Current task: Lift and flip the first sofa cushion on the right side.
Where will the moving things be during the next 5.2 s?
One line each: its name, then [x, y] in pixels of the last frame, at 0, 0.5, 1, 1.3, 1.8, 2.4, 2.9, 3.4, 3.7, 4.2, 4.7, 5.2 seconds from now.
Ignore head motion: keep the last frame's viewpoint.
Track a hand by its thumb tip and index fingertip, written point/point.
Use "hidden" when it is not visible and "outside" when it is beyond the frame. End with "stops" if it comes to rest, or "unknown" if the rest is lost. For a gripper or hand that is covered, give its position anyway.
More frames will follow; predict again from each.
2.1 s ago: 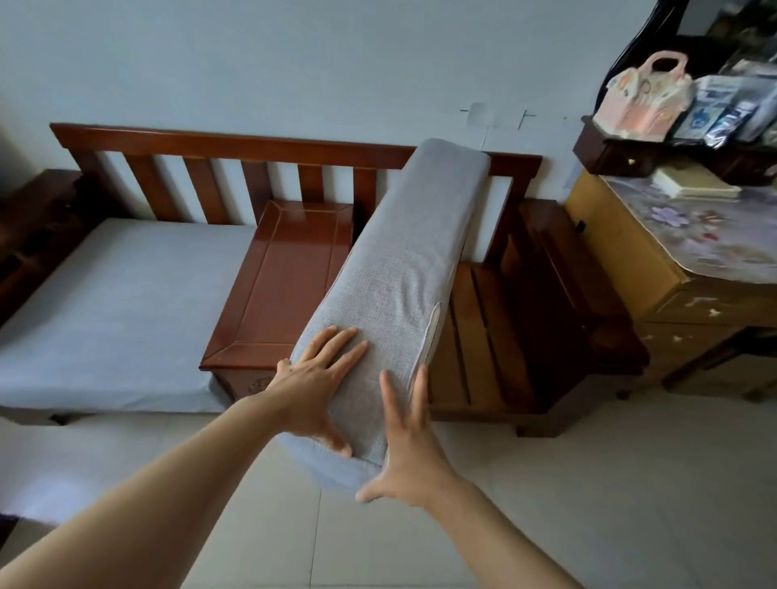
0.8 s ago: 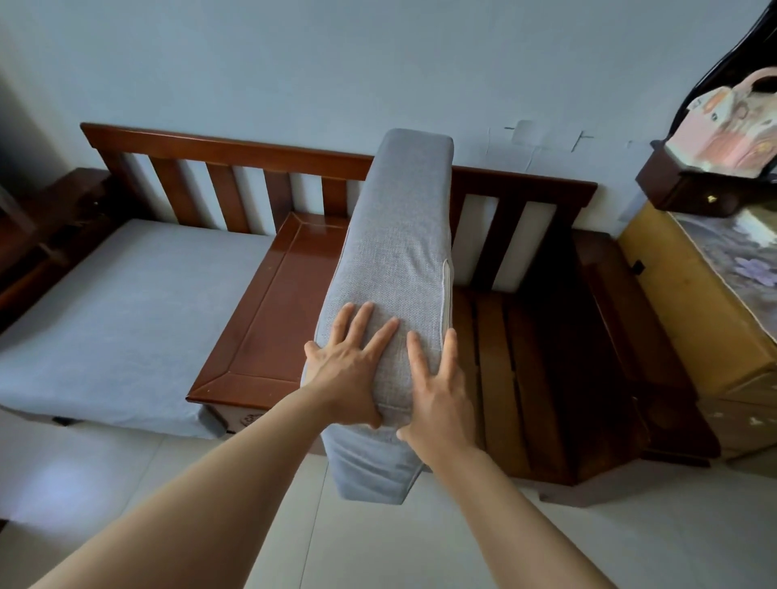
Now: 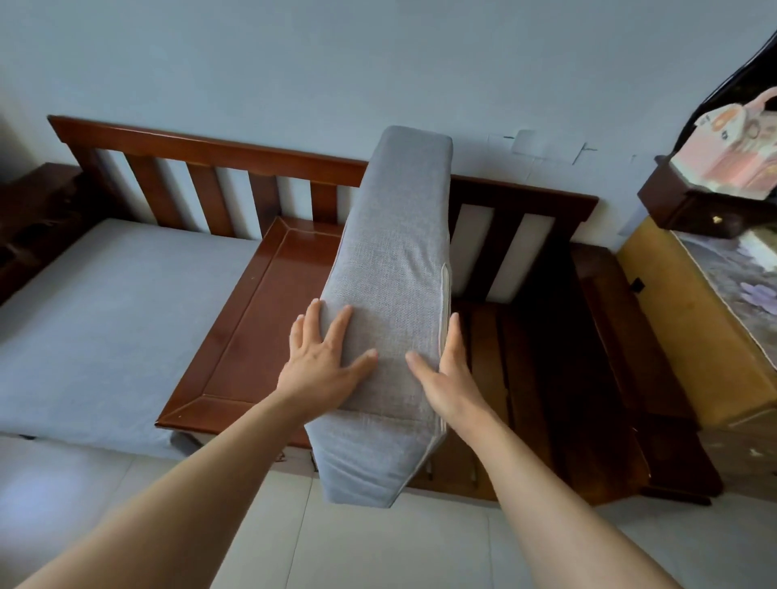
gray zippered sofa seat cushion: [388, 310] [387, 308] [398, 358] [407, 354] [435, 331] [529, 330] [474, 340] [391, 343] [356, 339] [306, 351] [319, 343] [297, 341]
left hand: [379, 353]/[349, 300] [362, 325]/[311, 289] [368, 360]/[339, 307] [376, 342]/[347, 295] [422, 339]/[368, 300] [543, 347]/[478, 303] [441, 375]/[386, 333] [325, 352]/[290, 330] [272, 347]/[235, 346] [214, 369]/[191, 394] [228, 365]/[211, 395] [230, 381]/[211, 387]
right hand: [403, 354]/[449, 309] [397, 337]/[446, 308] [405, 394]/[464, 383] [414, 378]/[468, 366] [464, 358]/[494, 328] [567, 335]/[576, 310] [483, 375]/[530, 355] [383, 352]/[444, 327] [318, 364]/[379, 313] [243, 383]/[308, 336] [245, 385]/[298, 332] [191, 456]/[262, 370]

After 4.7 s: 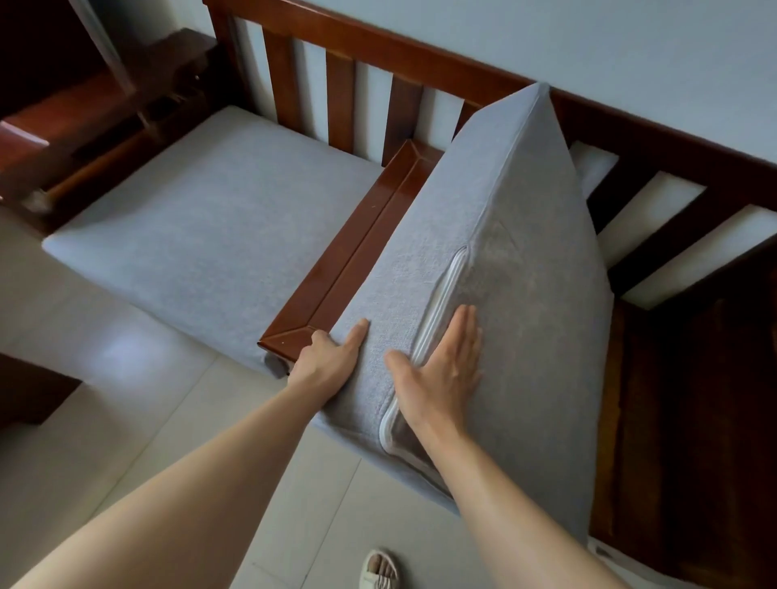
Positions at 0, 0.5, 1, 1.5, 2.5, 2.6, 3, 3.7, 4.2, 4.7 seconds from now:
gray zippered sofa seat cushion: [486, 322] [490, 318] [498, 312] [522, 338] [524, 353] [525, 353] [495, 348] stops
left hand: [366, 315]/[331, 338] [365, 335]/[332, 329] [361, 330]/[336, 344] [391, 347]/[353, 367] [458, 332]/[414, 313] [497, 330]/[454, 300] [589, 273]/[569, 225] [603, 138]/[626, 104] [618, 175]/[626, 145] [612, 248]/[608, 224]
right hand: [391, 351]/[468, 302] [338, 440]/[430, 346] [372, 448]/[418, 353] [415, 444]/[434, 356] [475, 424]/[524, 372] [503, 414]/[551, 361] [574, 315]/[614, 271] [634, 152]/[659, 129] [642, 193]/[655, 183] [606, 259]/[612, 251]

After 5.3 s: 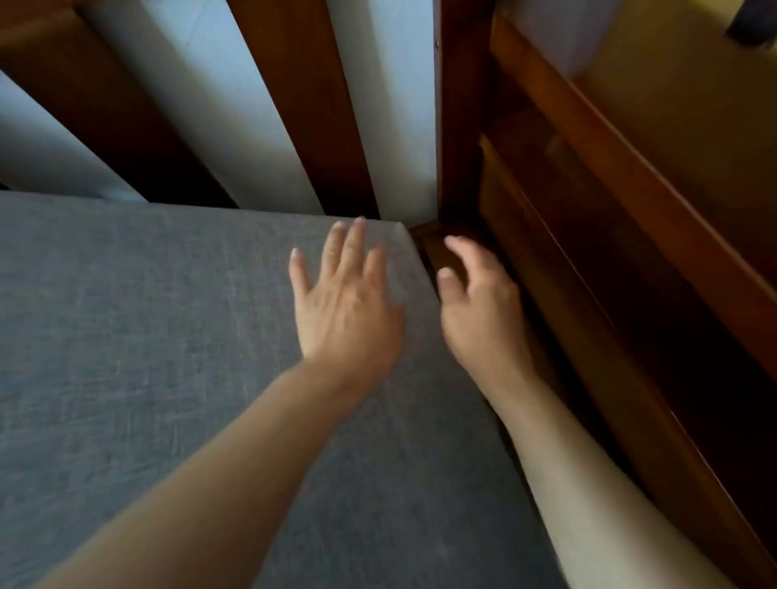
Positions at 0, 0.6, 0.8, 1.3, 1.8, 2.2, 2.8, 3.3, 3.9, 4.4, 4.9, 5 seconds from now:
left hand: [394, 292]/[376, 231] [147, 434]/[131, 365] outside unknown
right hand: [454, 262]/[459, 226] [238, 413]/[275, 350] [61, 374]/[129, 283] outside unknown

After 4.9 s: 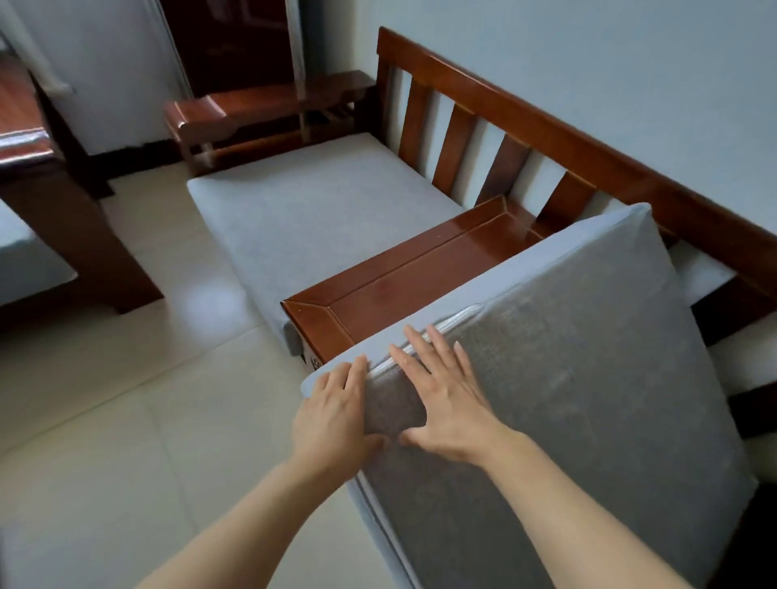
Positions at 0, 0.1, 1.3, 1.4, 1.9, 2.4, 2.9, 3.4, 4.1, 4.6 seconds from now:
gray zippered sofa seat cushion: [552, 413] [552, 413] [479, 389] [482, 387] [589, 465] outside outside hidden hidden hidden
left hand: [393, 424]/[364, 344] [388, 407]/[362, 350] [339, 363]/[335, 365] [343, 362]/[337, 365] [410, 402]/[379, 398] outside/[626, 571] outside unknown
right hand: [396, 426]/[389, 337] [391, 424]/[383, 336] [334, 432]/[356, 381] [338, 428]/[361, 380] [401, 508]/[433, 449] outside outside unknown

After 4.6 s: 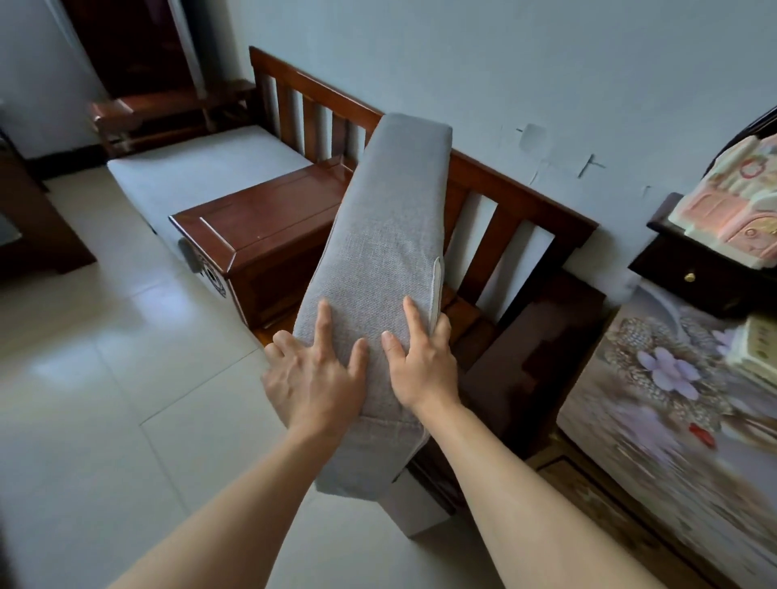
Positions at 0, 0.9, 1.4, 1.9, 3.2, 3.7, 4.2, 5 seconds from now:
gray zippered sofa seat cushion: [382, 298] [331, 241] [311, 204] [317, 188] [305, 194] [325, 191] [333, 201] [427, 218]
left hand: [360, 333]/[317, 297] [300, 256]/[282, 227] [281, 209]/[273, 184] [276, 196]/[264, 181] [273, 198]/[253, 208] [328, 219]/[302, 196] [346, 265]/[347, 206] [419, 321]/[437, 259]
right hand: [384, 330]/[408, 293] [336, 269]/[370, 246] [307, 224]/[343, 210] [306, 219]/[344, 203] [320, 227]/[328, 200] [367, 259]/[337, 203] [370, 260]/[355, 194] [453, 284]/[437, 239]

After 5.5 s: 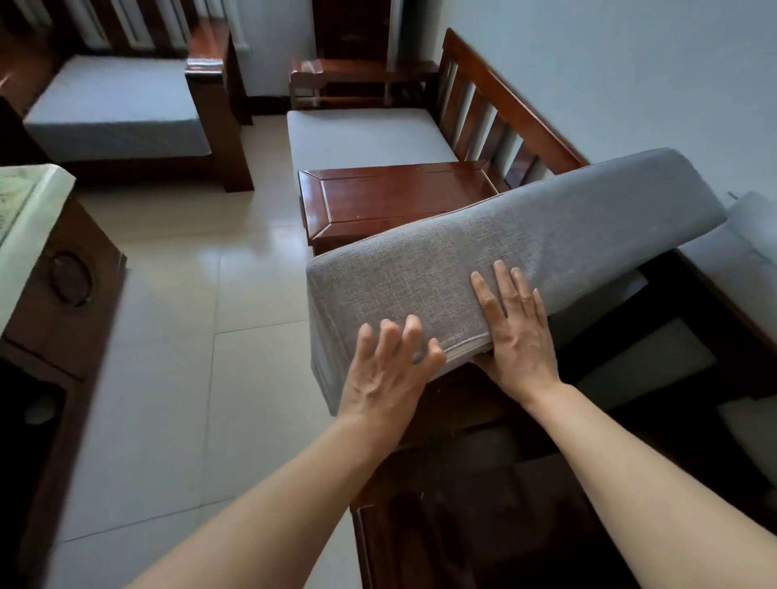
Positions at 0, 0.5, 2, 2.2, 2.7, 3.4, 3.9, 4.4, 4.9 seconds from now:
gray zippered sofa seat cushion: [492, 267] [508, 300] [462, 232] [457, 239] [443, 239] [473, 267] [484, 327] [464, 370] [435, 398]
left hand: [396, 402]/[431, 339] [386, 383]/[432, 320] [432, 214]/[415, 185] [436, 202]/[408, 183] [411, 205]/[374, 202] [423, 316]/[408, 241] [346, 416]/[359, 336] [338, 440]/[351, 374] [335, 457]/[282, 415]
right hand: [472, 356]/[478, 273] [470, 373]/[461, 297] [476, 269]/[462, 206] [482, 291]/[464, 219] [463, 273]/[444, 212] [459, 333]/[468, 244] [412, 396]/[416, 306] [385, 429]/[375, 362] [393, 449]/[387, 393]

